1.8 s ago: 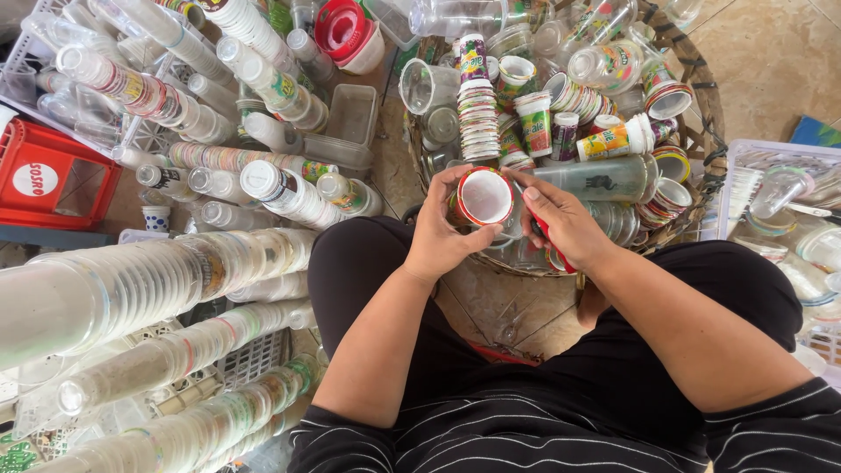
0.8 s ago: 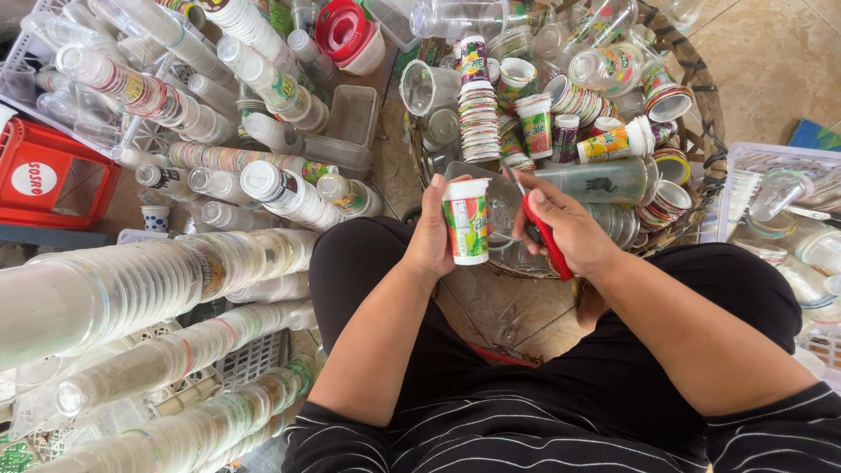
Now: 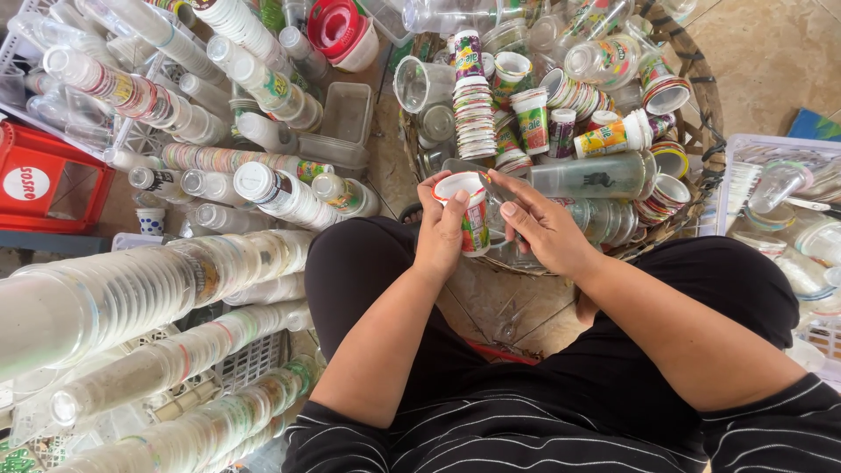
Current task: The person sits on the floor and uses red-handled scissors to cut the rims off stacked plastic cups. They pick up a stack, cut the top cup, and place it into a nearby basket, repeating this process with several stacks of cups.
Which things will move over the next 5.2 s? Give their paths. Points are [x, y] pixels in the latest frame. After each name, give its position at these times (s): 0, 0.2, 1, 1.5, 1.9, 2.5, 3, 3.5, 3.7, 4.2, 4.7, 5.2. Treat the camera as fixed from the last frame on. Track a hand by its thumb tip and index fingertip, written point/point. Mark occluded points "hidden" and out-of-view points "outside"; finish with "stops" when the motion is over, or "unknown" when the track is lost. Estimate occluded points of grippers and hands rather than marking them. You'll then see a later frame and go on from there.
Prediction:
red-handled cutting tool: [520, 229] [521, 230] [524, 230] [524, 231] [523, 228] [526, 229] [525, 228] [529, 229] [519, 233] [526, 228] [523, 221] [533, 190]
green and red printed plastic cup: [467, 214] [466, 214] [468, 212] [466, 213] [467, 213] [470, 213] [468, 213] [462, 222] [462, 221] [462, 220] [465, 192] [406, 162]
left hand: [465, 192]/[449, 175] [463, 194]/[448, 174] [470, 201]/[450, 174] [466, 200]/[448, 174] [468, 200]/[449, 175] [463, 202]/[457, 172] [455, 201]/[459, 169] [435, 192]/[459, 172] [437, 191]/[459, 173] [415, 170]/[475, 191] [416, 166]/[443, 169] [390, 160]/[398, 141]
right hand: [508, 204]/[491, 176] [508, 202]/[490, 175] [513, 200]/[492, 176] [513, 203]/[492, 177] [512, 200]/[491, 176] [516, 196]/[493, 173] [515, 196]/[492, 175] [518, 197]/[495, 175] [506, 204]/[487, 181] [515, 189]/[495, 171] [491, 212]/[492, 190] [506, 190]/[503, 184]

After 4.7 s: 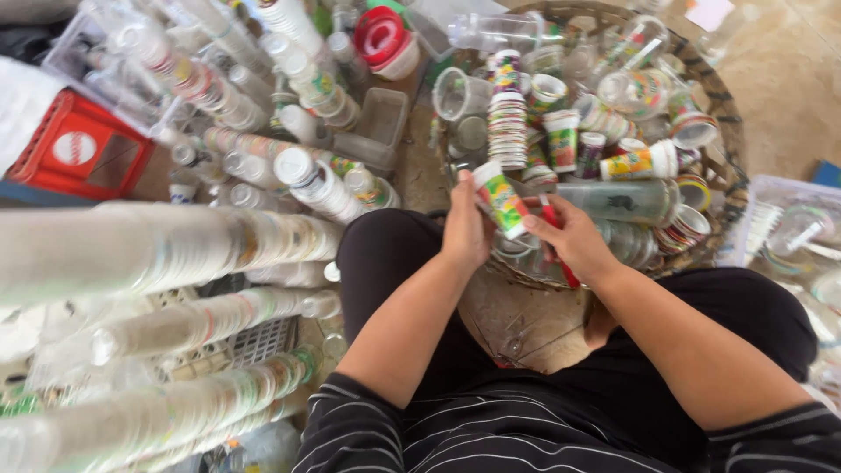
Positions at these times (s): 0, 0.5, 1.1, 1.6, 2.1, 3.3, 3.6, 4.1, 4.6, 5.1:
red-handled cutting tool: [556, 233] [566, 206] [573, 202] [571, 202] [571, 211] [629, 172] [591, 136] [565, 136] [572, 160] [547, 158]
green and red printed plastic cup: [501, 200] [456, 161] [319, 271] [346, 256] [346, 257] hidden hidden hidden hidden hidden
clear rectangular plastic container: [517, 212] [517, 212] [517, 212] [517, 212] [517, 212] [525, 200] [524, 188] [522, 187] [521, 192] [518, 204]
short stack of green printed cups: [562, 139] [562, 139] [562, 139] [562, 139] [562, 139] [562, 139] [562, 139] [569, 123] [568, 126] [568, 129]
left hand: [458, 170]/[479, 177] [443, 157]/[450, 142] [328, 283]/[303, 268] [357, 267]/[329, 243] [363, 282]/[347, 254] [533, 183]/[528, 164] [525, 169]/[516, 151] [503, 172]/[490, 158] [494, 188]/[487, 198] [499, 185]/[485, 173]
right hand: [525, 220]/[527, 201] [539, 204]/[536, 197] [550, 187]/[548, 184] [551, 188]/[547, 186] [547, 196]/[544, 188] [610, 177]/[612, 177] [578, 138]/[584, 143] [553, 149]/[557, 146] [555, 170]/[557, 170] [522, 157]/[533, 160]

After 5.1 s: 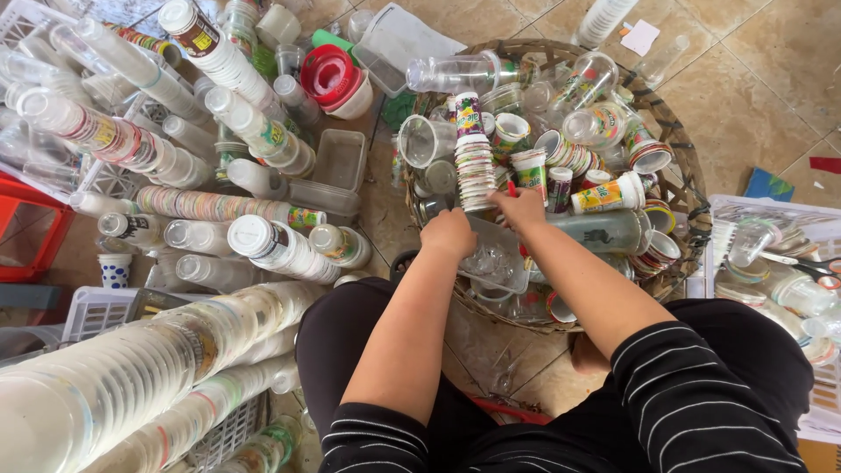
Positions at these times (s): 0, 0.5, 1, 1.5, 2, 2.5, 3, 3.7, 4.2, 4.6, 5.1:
red-handled cutting tool: [514, 197] [506, 187] [525, 164] [540, 165] [591, 210] [568, 256] [568, 257] [559, 243] [562, 246] [575, 240] [588, 227]
green and red printed plastic cup: hidden hidden [504, 208] [508, 179] [543, 210] [503, 263] [508, 271] [487, 249] [482, 340] [495, 328] [521, 283]
long stack of printed cups with purple end: [473, 154] [471, 146] [478, 142] [484, 131] [491, 149] stops
clear rectangular plastic container: [493, 256] [492, 257] [492, 257] [492, 257] [492, 257] [492, 257] [492, 257] [492, 257] [504, 260] [547, 283] [547, 283]
left hand: [470, 235]/[454, 221] [479, 223]/[464, 201] [488, 198]/[474, 176] [503, 199]/[482, 169] [564, 244]/[553, 179] [539, 279]/[511, 231] [544, 287]/[525, 235] [497, 240]/[487, 203] [515, 350]/[508, 328] [510, 351]/[503, 314] [523, 306]/[534, 257]
right hand: [489, 198]/[499, 199] [494, 200]/[499, 191] [513, 168]/[520, 169] [522, 178]/[527, 173] [561, 205]/[562, 198] [532, 264]/[537, 257] [536, 264]/[537, 264] [538, 248]/[534, 247] [548, 253]/[544, 256] [558, 247]/[555, 249] [568, 229]/[562, 231]

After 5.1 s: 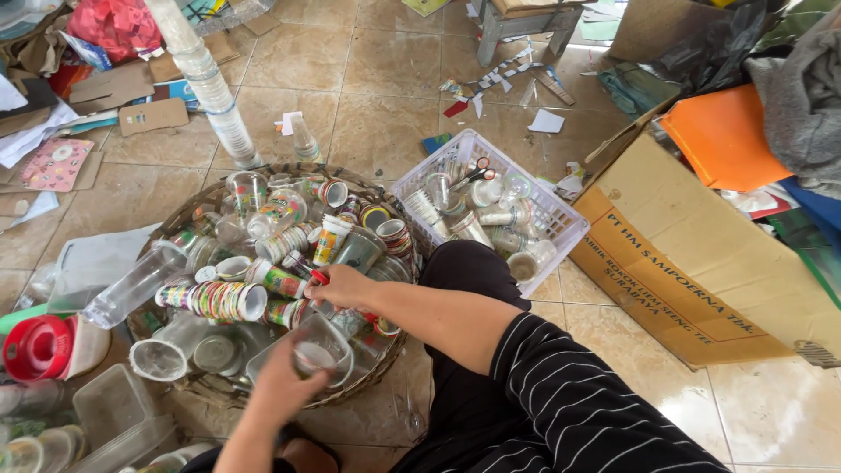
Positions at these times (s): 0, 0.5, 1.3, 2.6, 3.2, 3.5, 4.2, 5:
red-handled cutting tool: [322, 279] [308, 287] [325, 302] [310, 376] [303, 370] [300, 368] [298, 370] [290, 367]
green and red printed plastic cup: [310, 361] [260, 335] [266, 341] [252, 377] [258, 383] [255, 382] [245, 383] [244, 386]
left hand: [323, 377]/[306, 333] [294, 347]/[242, 314] [299, 351]/[248, 323] [254, 377]/[221, 353] [267, 379]/[231, 367] [268, 374]/[232, 369] [280, 373]/[225, 371] [281, 376]/[228, 372]
right hand: [308, 294]/[310, 296] [284, 312]/[285, 304] [301, 323]/[303, 315] [277, 364]/[248, 341] [291, 372]/[262, 347] [290, 369]/[262, 347] [288, 371]/[262, 356] [287, 367]/[261, 354]

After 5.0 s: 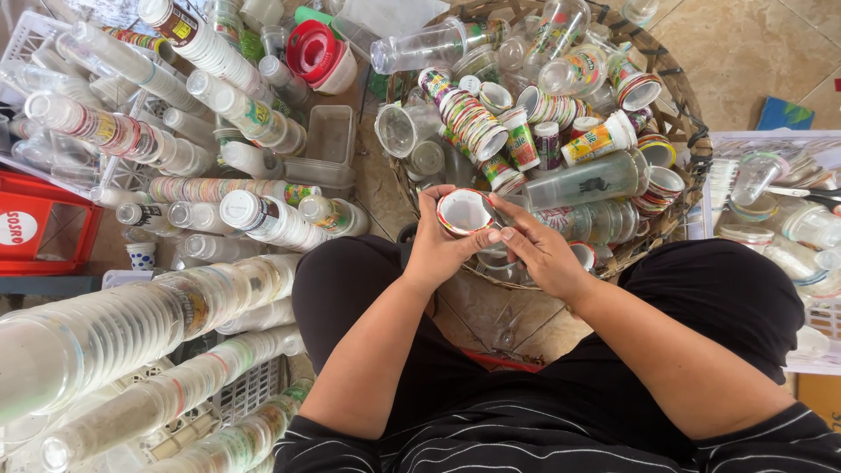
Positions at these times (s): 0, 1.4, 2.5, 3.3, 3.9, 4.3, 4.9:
left hand: [503, 235]/[455, 193] [491, 232]/[455, 191] [486, 230]/[460, 187] [487, 231]/[458, 185] [483, 228]/[461, 184] [478, 221]/[458, 181] [484, 229]/[460, 185]

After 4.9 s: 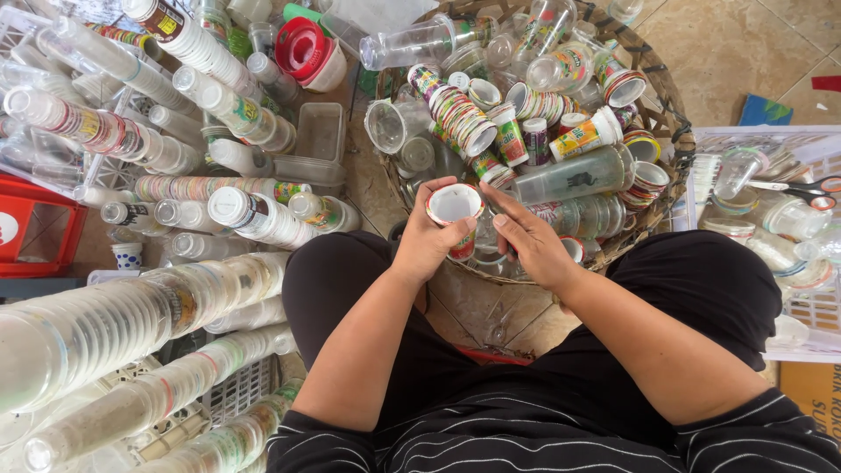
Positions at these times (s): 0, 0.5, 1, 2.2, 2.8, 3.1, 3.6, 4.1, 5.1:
red-handled cutting tool: [502, 223] [501, 230] [505, 238] [507, 241] [507, 242] [508, 243] [507, 243] [499, 233] [503, 225]
green and red printed plastic cup: [456, 218] [456, 221] [456, 222] [454, 225] [455, 228] [454, 230] [454, 227] [463, 223] [470, 233]
left hand: [475, 225]/[451, 181] [468, 220]/[450, 181] [467, 227]/[455, 181] [469, 228]/[448, 187] [467, 234]/[454, 190] [465, 234]/[458, 187] [464, 232]/[459, 186] [459, 217]/[458, 177] [450, 198]/[465, 185]

